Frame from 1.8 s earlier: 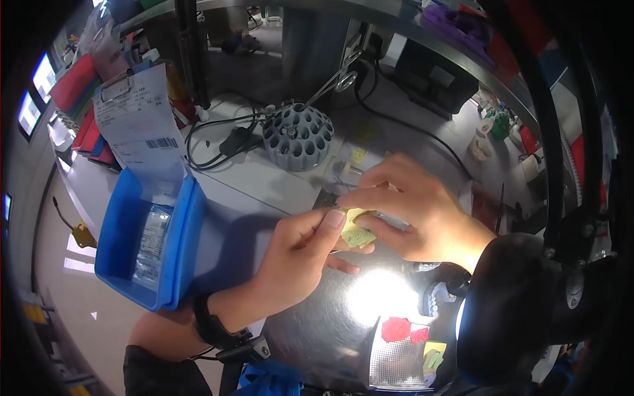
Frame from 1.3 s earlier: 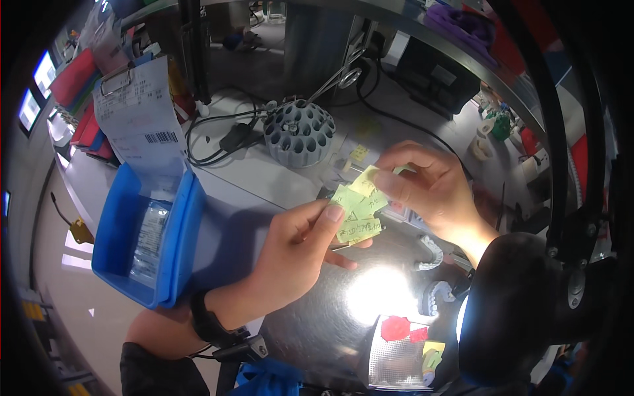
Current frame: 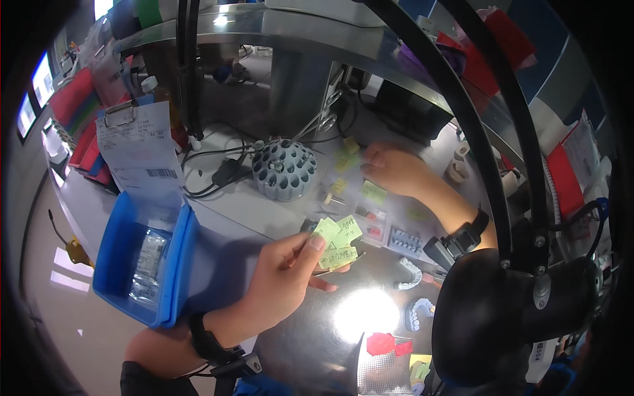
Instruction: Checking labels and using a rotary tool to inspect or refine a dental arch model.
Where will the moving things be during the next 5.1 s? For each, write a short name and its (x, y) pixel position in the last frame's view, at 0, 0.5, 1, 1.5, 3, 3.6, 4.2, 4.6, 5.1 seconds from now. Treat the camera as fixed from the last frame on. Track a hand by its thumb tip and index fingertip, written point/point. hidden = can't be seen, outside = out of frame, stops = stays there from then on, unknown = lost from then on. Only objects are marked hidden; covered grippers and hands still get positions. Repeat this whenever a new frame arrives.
bunch of handwritten paper labels: (337, 243) (333, 238) (322, 247) (332, 248) (325, 241) (337, 251) (335, 247) (325, 235) (329, 237)
yellow paper label: (351, 145) (335, 154) stops
pair of green paper labels: hidden hidden hidden hidden hidden hidden (338, 214) (341, 224) (363, 218)
left hand: (321, 237)/(341, 241) (316, 232)/(336, 241) (310, 246)/(323, 247) (324, 242)/(334, 246) (317, 235)/(326, 232) (329, 244)/(338, 243) (329, 250)/(334, 238) (317, 234)/(323, 225) (324, 241)/(329, 231)
right hand: (369, 170)/(368, 159) (360, 152)/(346, 132) (341, 202)/(335, 198) (348, 239)/(340, 222) (396, 170)/(401, 157) (352, 228)/(346, 208) (348, 215)/(347, 209) (348, 225)/(349, 230) (367, 216)/(368, 222)

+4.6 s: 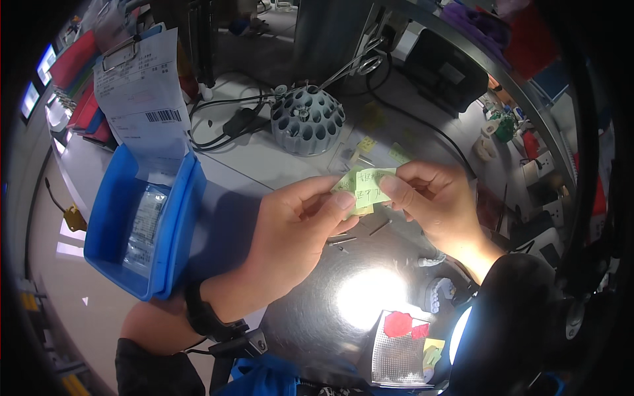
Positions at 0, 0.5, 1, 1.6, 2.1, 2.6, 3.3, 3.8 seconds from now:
bunch of handwritten paper labels: (357, 195) (361, 197) (360, 198) (368, 209) (365, 213) (368, 211) (367, 211) hidden
pair of green paper labels: (373, 185) (398, 181) (376, 132) (368, 142) stops
green paper label: hidden hidden hidden (368, 203) (399, 160) (412, 144) (402, 151) (402, 151)
green paper label: hidden hidden hidden hidden (366, 207) (372, 202) (371, 202) (389, 185)
yellow paper label: hidden hidden hidden hidden (366, 220) (366, 224) (368, 221) (356, 197)
left hand: (350, 192)/(354, 184) (356, 201)/(361, 190) (356, 205)/(359, 193) (363, 221)/(359, 196) (356, 215)/(355, 196) (360, 211)/(352, 193) (359, 211)/(351, 189) (342, 195)/(340, 169)
right hand: (385, 185)/(383, 193) (408, 177)/(405, 186) (391, 135)/(389, 129) (379, 198)/(375, 191) (417, 159)/(412, 153) (427, 146)/(424, 145) (388, 202)/(381, 189) (410, 184)/(408, 169)

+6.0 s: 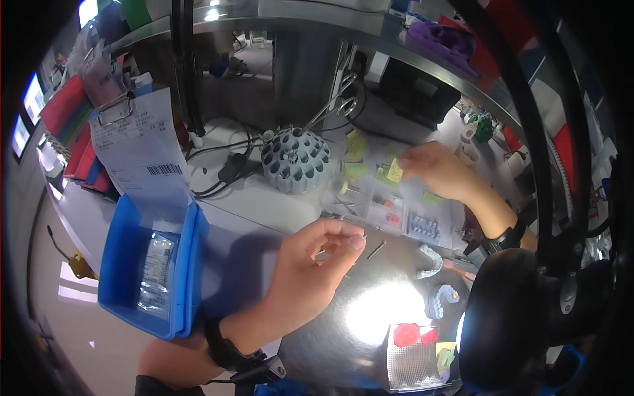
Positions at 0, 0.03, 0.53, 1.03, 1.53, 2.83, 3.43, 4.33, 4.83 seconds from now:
yellow paper label: (395, 171) (394, 169) (408, 166) (400, 167) (399, 169) (386, 186) hidden hidden hidden
dental arch model with yellow crown: (442, 299) (442, 299) (442, 299) (442, 299) (442, 299) (442, 299) hidden hidden (442, 393)
left hand: (361, 247)/(360, 238) (361, 247)/(360, 238) (362, 245)/(361, 238) (356, 245)/(355, 238) (357, 245)/(356, 238) (368, 255)/(368, 248) (435, 317)/(443, 295) (443, 379)/(464, 346) outside/(463, 367)
right hand: (403, 162)/(402, 169) (405, 162)/(405, 167) (432, 175)/(429, 166) (406, 176)/(409, 167) (406, 179)/(413, 170) (460, 206)/(461, 203) (466, 299)/(461, 289) (456, 338)/(477, 322) (461, 366)/(473, 361)

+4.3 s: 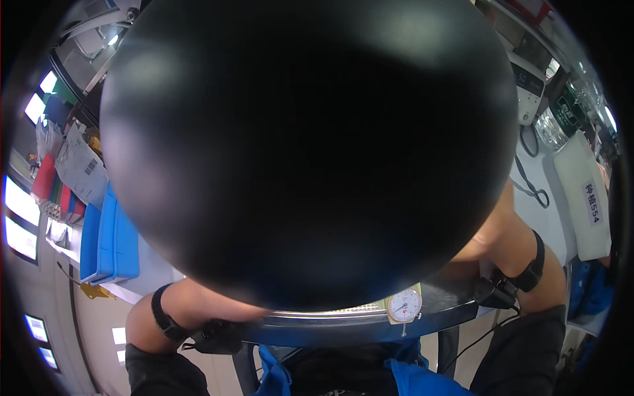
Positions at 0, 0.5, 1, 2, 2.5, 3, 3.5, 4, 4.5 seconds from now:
dental arch model with yellow crown: hidden (337, 319) (343, 318) (358, 328) hidden hidden hidden hidden hidden
left hand: (353, 294)/(374, 227) (347, 366)/(368, 262) (347, 343)/(335, 240) (327, 391)/(363, 327) (269, 264)/(286, 236) (294, 242)/(307, 208) (320, 211)/(327, 167) (320, 182)/(330, 163) (347, 165)/(337, 136)
right hand: (392, 227)/(397, 185) (392, 267)/(392, 249) (393, 261)/(394, 241) (394, 302)/(382, 268) (378, 214)/(387, 197) (381, 204)/(384, 183) (384, 206)/(381, 181) (355, 183)/(362, 167) (368, 182)/(375, 172)

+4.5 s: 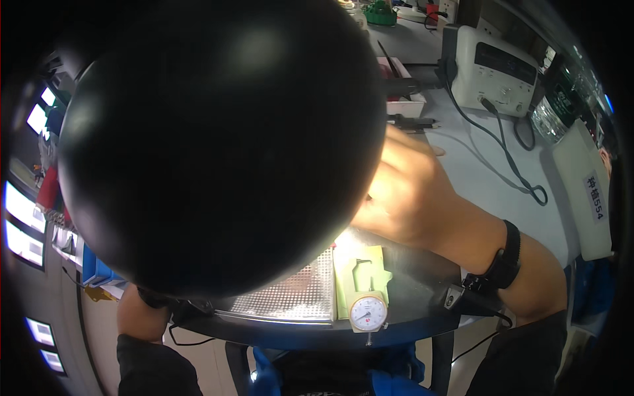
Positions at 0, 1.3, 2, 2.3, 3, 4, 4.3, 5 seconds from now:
left hand: (302, 170)/(292, 138) (285, 293)/(293, 283) (279, 293)/(291, 290) (269, 295)/(280, 293) (277, 286)/(293, 278) (270, 287)/(287, 282) (280, 285)/(294, 278) (274, 291)/(289, 279)
right hand: (325, 187)/(330, 176) (394, 155)/(386, 133) (394, 203)/(409, 105) (365, 209)/(379, 139) (336, 255)/(346, 225) (335, 257)/(339, 230) (337, 263)/(341, 234) (324, 260)/(341, 234)

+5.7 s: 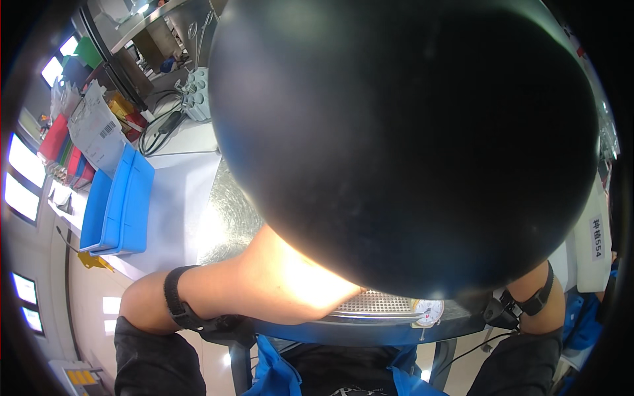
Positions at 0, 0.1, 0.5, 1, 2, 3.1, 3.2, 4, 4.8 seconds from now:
left hand: (352, 278)/(376, 267) (355, 275)/(377, 264) (355, 273)/(371, 263) (345, 262)/(367, 258) (341, 271)/(349, 272) (338, 279)/(350, 273) (335, 279)/(347, 274) (335, 278)/(351, 274) (336, 267)/(347, 262)
right hand: (423, 260)/(444, 226) (423, 259)/(443, 227) (423, 254)/(439, 226) (423, 257)/(433, 230) (422, 257)/(433, 235) (418, 253)/(426, 233) (413, 252)/(421, 233) (423, 249)/(443, 217) (421, 254)/(433, 216)

